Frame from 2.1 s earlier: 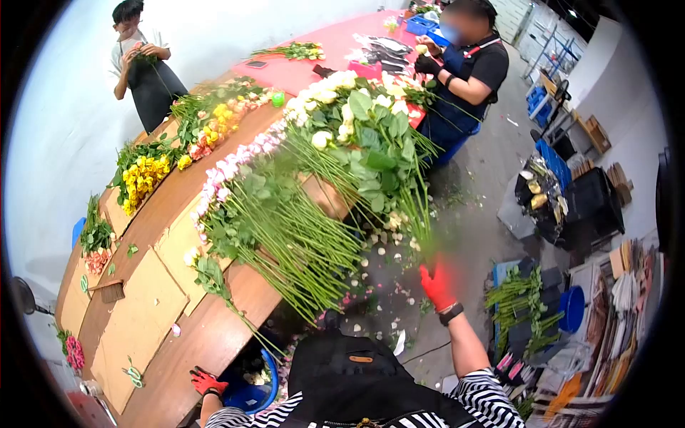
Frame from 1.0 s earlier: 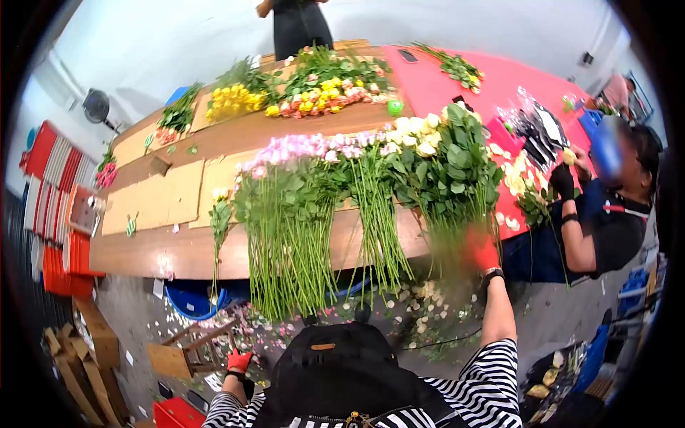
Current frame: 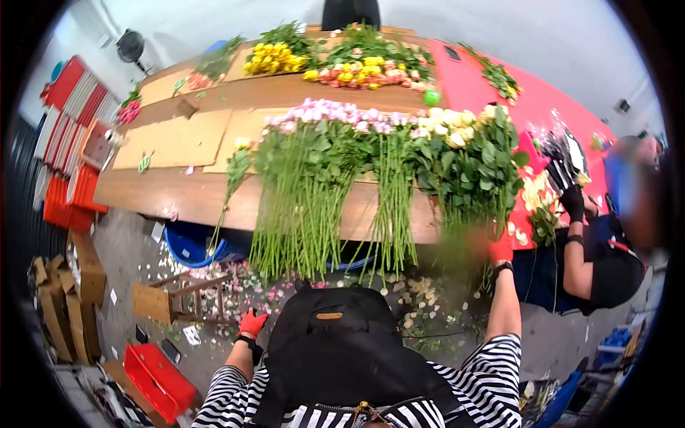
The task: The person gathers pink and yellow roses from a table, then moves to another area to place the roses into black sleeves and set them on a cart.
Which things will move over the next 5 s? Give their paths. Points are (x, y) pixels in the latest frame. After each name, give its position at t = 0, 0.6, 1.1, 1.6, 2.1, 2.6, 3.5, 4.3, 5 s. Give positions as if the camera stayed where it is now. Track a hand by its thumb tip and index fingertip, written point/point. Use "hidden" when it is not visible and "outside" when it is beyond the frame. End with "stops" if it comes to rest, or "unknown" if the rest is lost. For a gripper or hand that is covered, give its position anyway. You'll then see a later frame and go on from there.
bunch of pink roses: (306, 177) (306, 177) (309, 172) (297, 170) (295, 167) (298, 162) (229, 148) (212, 147) (212, 147)
pair of pale peach roses: (234, 177) (234, 177) (234, 177) (234, 177) (234, 177) (259, 159) (199, 142) (183, 157) (147, 157)
left hand: (266, 316)/(253, 310) (243, 234)/(232, 226) (272, 206)/(254, 204) (267, 201)/(258, 196) (231, 208)/(220, 195) (262, 179)/(266, 182) (200, 171)/(204, 173) (184, 175)/(187, 181) (152, 175)/(154, 175)
right hand: (487, 240)/(505, 221) (464, 210)/(496, 196) (311, 201)/(346, 190) (282, 198)/(317, 185) (284, 198)/(316, 185) (285, 197)/(318, 183) (205, 177)/(233, 158) (228, 189)/(239, 176) (270, 180)/(277, 167)

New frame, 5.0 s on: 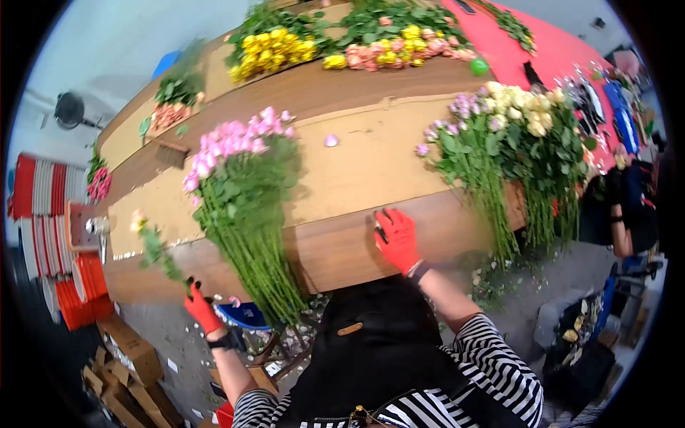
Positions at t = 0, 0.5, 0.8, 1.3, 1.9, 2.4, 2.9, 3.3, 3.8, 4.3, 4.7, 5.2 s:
bunch of yellow roses: (273, 41) (273, 41) (273, 41) (273, 41) (273, 41) (273, 41) (268, 39) (270, 44) (263, 45) (309, 50) (394, 205) (439, 190)
pair of pale peach roses: (166, 260) (233, 167) (380, 181) (371, 135) (306, 183) stops
bunch of lilac roses: (471, 166) (483, 163) (483, 165) (490, 160) stops
left hand: (192, 286)/(192, 280) (266, 230)/(261, 221) (357, 225)/(351, 209) (383, 189)/(389, 186) (309, 221)/(296, 217) (157, 90)/(178, 86) (231, 41)/(218, 59) (241, 47)/(249, 47) (238, 49)/(249, 44) (256, 51)/(272, 46) (373, 183)/(392, 194) (419, 157)/(450, 158)
right hand: (377, 233)/(380, 214) (480, 193)/(487, 176) (474, 195)/(482, 180) (418, 187)/(418, 171) (382, 212)/(385, 198) (349, 40)/(345, 30) (297, 24)/(294, 15) (280, 29)/(285, 36) (270, 38)/(266, 42) (278, 98)/(283, 88) (330, 246)/(338, 222) (400, 173)/(394, 163)

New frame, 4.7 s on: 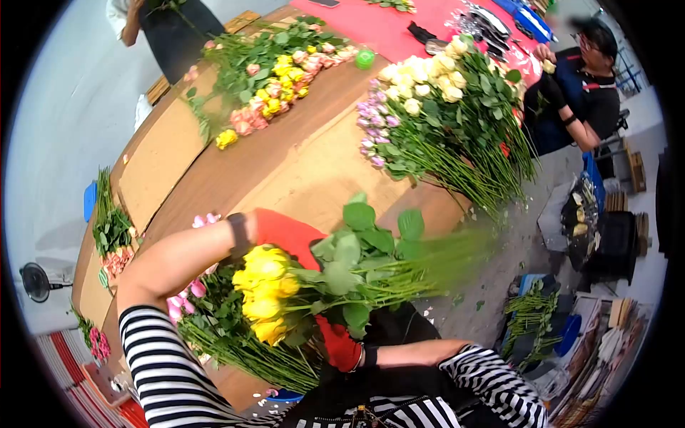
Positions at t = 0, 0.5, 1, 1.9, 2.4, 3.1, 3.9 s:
bunch of yellow roses: (348, 273) (384, 215) (429, 227) (353, 185) (346, 217) (317, 275) (317, 275)
pair of pale peach roses: (267, 273) (267, 273) (267, 273) (267, 273) (266, 271) (239, 268) (231, 270)
left hand: (316, 278)/(339, 269) (348, 199)/(379, 178) (418, 162)/(420, 134) (373, 205)/(360, 196) (306, 302)/(277, 306) (278, 333)/(276, 332) (274, 316)/(273, 313)
right hand: (315, 333)/(309, 315) (340, 222)/(329, 213) (448, 282)/(429, 265) (380, 203)/(392, 183) (404, 225)/(413, 193) (321, 282)/(301, 272) (294, 337)/(281, 324)

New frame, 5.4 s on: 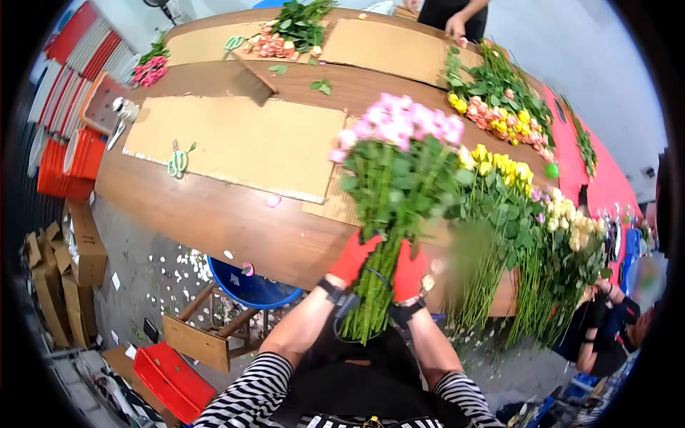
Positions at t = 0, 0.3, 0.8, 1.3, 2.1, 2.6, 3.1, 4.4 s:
bunch of pink roses: (394, 195) (431, 208) (422, 210) stops
pair of pale peach roses: (428, 198) (462, 208) (526, 228) (383, 182) (344, 180) stops
left hand: (379, 237)/(379, 229) (415, 241)/(410, 234) (402, 240)/(399, 233) (326, 296)/(323, 283) (318, 338)/(317, 334) (335, 408)/(337, 396) (276, 420)/(272, 424) (106, 99)/(115, 90)
right hand: (403, 243)/(413, 240) (448, 254)/(449, 250) (522, 291)/(509, 287) (389, 260)/(372, 253) (371, 333)/(365, 318) (389, 346)/(389, 322) (394, 342)/(395, 324) (200, 96)/(214, 87)

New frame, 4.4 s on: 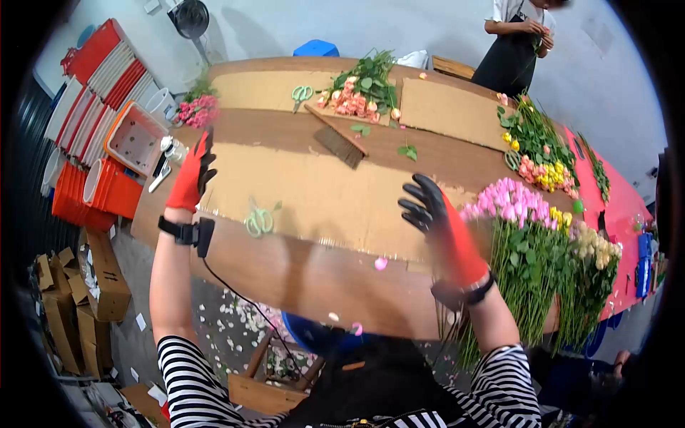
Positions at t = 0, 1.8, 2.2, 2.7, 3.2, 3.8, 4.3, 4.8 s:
bunch of salmon-peach roses: (362, 86) (401, 107) (392, 204) (393, 216) (380, 227) (373, 272) (455, 255) (439, 275)
left hand: (203, 147)/(207, 136) (390, 112)/(392, 115) (361, 239)/(360, 225) (395, 213)/(368, 186) (386, 219)/(377, 207) (395, 303)/(411, 299) (423, 328)/(443, 312) (331, 392)/(321, 372)
right hand: (437, 198)/(418, 180) (394, 124)/(394, 125) (372, 254)/(368, 249) (372, 272)/(372, 264) (380, 289)/(386, 274) (404, 335)/(422, 302) (438, 302)/(466, 283) (405, 334)/(416, 312)

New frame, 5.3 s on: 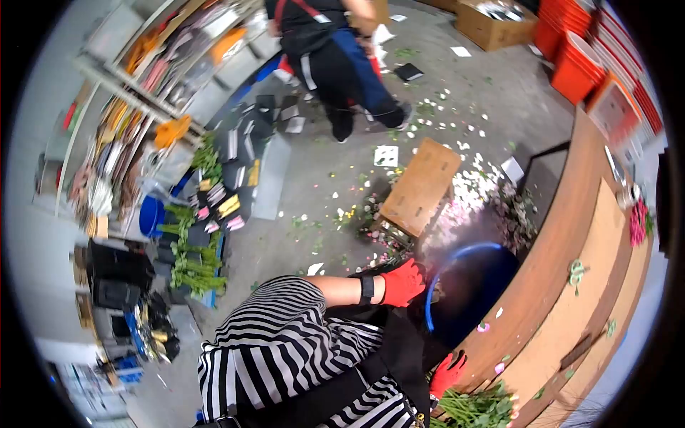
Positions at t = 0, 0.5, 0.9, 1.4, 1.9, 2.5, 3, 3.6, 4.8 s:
left hand: (406, 305)/(422, 285) (353, 307)/(361, 286) (268, 276)/(270, 264) (209, 276)/(208, 269) (205, 216)/(200, 215) (222, 143)/(209, 137) (223, 134)/(220, 125) (234, 104)/(233, 102) (232, 115)/(231, 116)
right hand: (450, 356)/(465, 354) (401, 337)/(408, 325) (317, 292)/(322, 281) (241, 249)/(242, 242) (228, 184)/(232, 174) (225, 139)/(230, 133) (236, 119)/(243, 115) (244, 98)/(245, 95) (258, 115)/(262, 113)

